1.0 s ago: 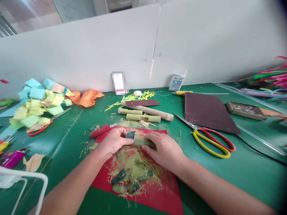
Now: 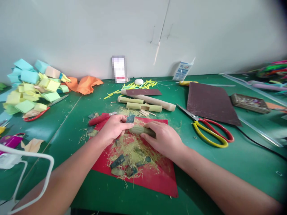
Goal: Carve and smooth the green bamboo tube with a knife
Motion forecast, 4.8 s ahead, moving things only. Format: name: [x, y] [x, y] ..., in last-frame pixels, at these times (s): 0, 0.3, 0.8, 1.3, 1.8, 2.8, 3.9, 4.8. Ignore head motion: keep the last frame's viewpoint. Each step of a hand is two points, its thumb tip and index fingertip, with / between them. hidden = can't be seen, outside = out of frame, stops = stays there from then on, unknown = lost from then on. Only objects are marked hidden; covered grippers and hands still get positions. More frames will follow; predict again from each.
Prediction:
small dark blue-grey sandpaper piece: [130, 119] [131, 118] [131, 119] [130, 120] [127, 115] [123, 114] [126, 118] [140, 126]
left hand: [134, 125]/[127, 126] [134, 122]/[127, 124] [134, 124]/[127, 126] [135, 125]/[127, 126] [127, 114]/[123, 122] [128, 117]/[125, 115] [129, 118]/[126, 111] [138, 128]/[141, 124]
right hand: [144, 133]/[147, 133] [143, 133]/[146, 132] [143, 134]/[145, 132] [143, 134]/[145, 132] [152, 136]/[153, 132] [145, 134]/[147, 132] [146, 137]/[150, 136] [146, 138]/[151, 139]

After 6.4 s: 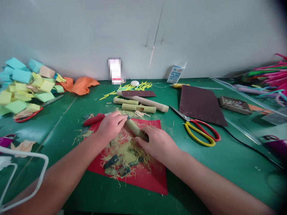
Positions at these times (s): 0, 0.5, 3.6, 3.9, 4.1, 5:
small dark blue-grey sandpaper piece: [127, 118] [135, 126] [140, 135] [140, 136] [140, 135] [128, 120]
left hand: [129, 124]/[132, 121] [131, 127]/[136, 124] [132, 129]/[137, 126] [133, 130]/[138, 127] [133, 129]/[137, 127] [127, 122]/[129, 120]
right hand: [139, 139]/[142, 137] [142, 139]/[145, 139] [143, 140]/[146, 141] stops

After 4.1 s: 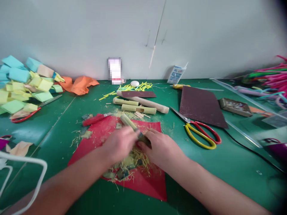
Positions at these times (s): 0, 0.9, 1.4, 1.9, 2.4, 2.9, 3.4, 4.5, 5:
green bamboo tube: [134, 127] [136, 131] [135, 132] [136, 135] [134, 130] [129, 123] [136, 133] [139, 137] [135, 131]
small dark blue-grey sandpaper piece: [139, 135] [127, 119] [125, 118] [132, 129] [125, 117] [140, 137] [133, 127] [136, 134] [128, 121]
left hand: [132, 129]/[137, 126] [126, 122]/[128, 120] [124, 119]/[129, 116] [129, 127]/[134, 125] [129, 123]/[131, 123] [134, 132]/[137, 132] [131, 129]/[135, 128] [130, 128]/[135, 127] [128, 126]/[134, 122]

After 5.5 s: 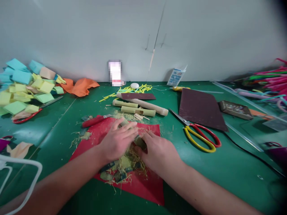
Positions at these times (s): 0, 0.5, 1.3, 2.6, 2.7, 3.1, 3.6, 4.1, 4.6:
green bamboo tube: [139, 140] [132, 132] [134, 136] [136, 137] [133, 132] [134, 135] [135, 137] [133, 133] [139, 141]
small dark blue-grey sandpaper piece: [136, 137] [121, 119] [131, 129] [133, 133] [124, 120] [129, 128] [132, 132] [123, 121] [137, 139]
left hand: [127, 129]/[134, 127] [122, 120]/[125, 118] [127, 126]/[130, 126] [127, 128]/[132, 127] [127, 128]/[131, 127] [129, 130]/[134, 128] [128, 130]/[134, 127] [126, 128]/[131, 125] [128, 133]/[135, 131]

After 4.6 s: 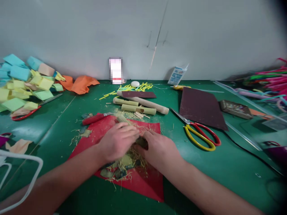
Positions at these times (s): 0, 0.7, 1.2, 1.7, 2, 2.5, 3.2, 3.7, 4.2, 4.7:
green bamboo tube: [140, 140] [135, 134] [139, 140] [134, 132] [140, 140] [133, 133] [132, 131] [132, 131] [137, 137] [133, 132]
small dark blue-grey sandpaper piece: [138, 138] [132, 128] [136, 137] [126, 122] [138, 137] [123, 125] [116, 119] [118, 119] [135, 128] [126, 116]
left hand: [129, 132]/[136, 130] [129, 130]/[135, 128] [129, 133]/[135, 131] [126, 129]/[132, 126] [131, 135]/[138, 132] [126, 128]/[131, 123] [120, 116]/[121, 114] [120, 117]/[123, 115] [130, 131]/[136, 128] [129, 128]/[133, 126]

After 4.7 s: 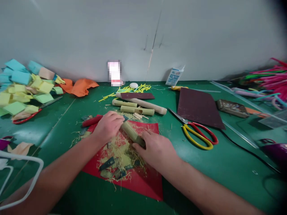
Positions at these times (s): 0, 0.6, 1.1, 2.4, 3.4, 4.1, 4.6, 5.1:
green bamboo tube: [132, 133] [131, 133] [138, 141] [135, 139] [131, 134] [140, 142] [130, 133] [140, 142]
small dark blue-grey sandpaper piece: [125, 118] [125, 119] [137, 133] [134, 130] [123, 118] [140, 136] [122, 118] [139, 137]
left hand: [128, 129]/[133, 128] [128, 131]/[133, 129] [128, 131]/[134, 129] [129, 133]/[134, 131] [121, 122]/[125, 120] [130, 137]/[136, 135] [125, 129]/[130, 128] [127, 133]/[133, 132]

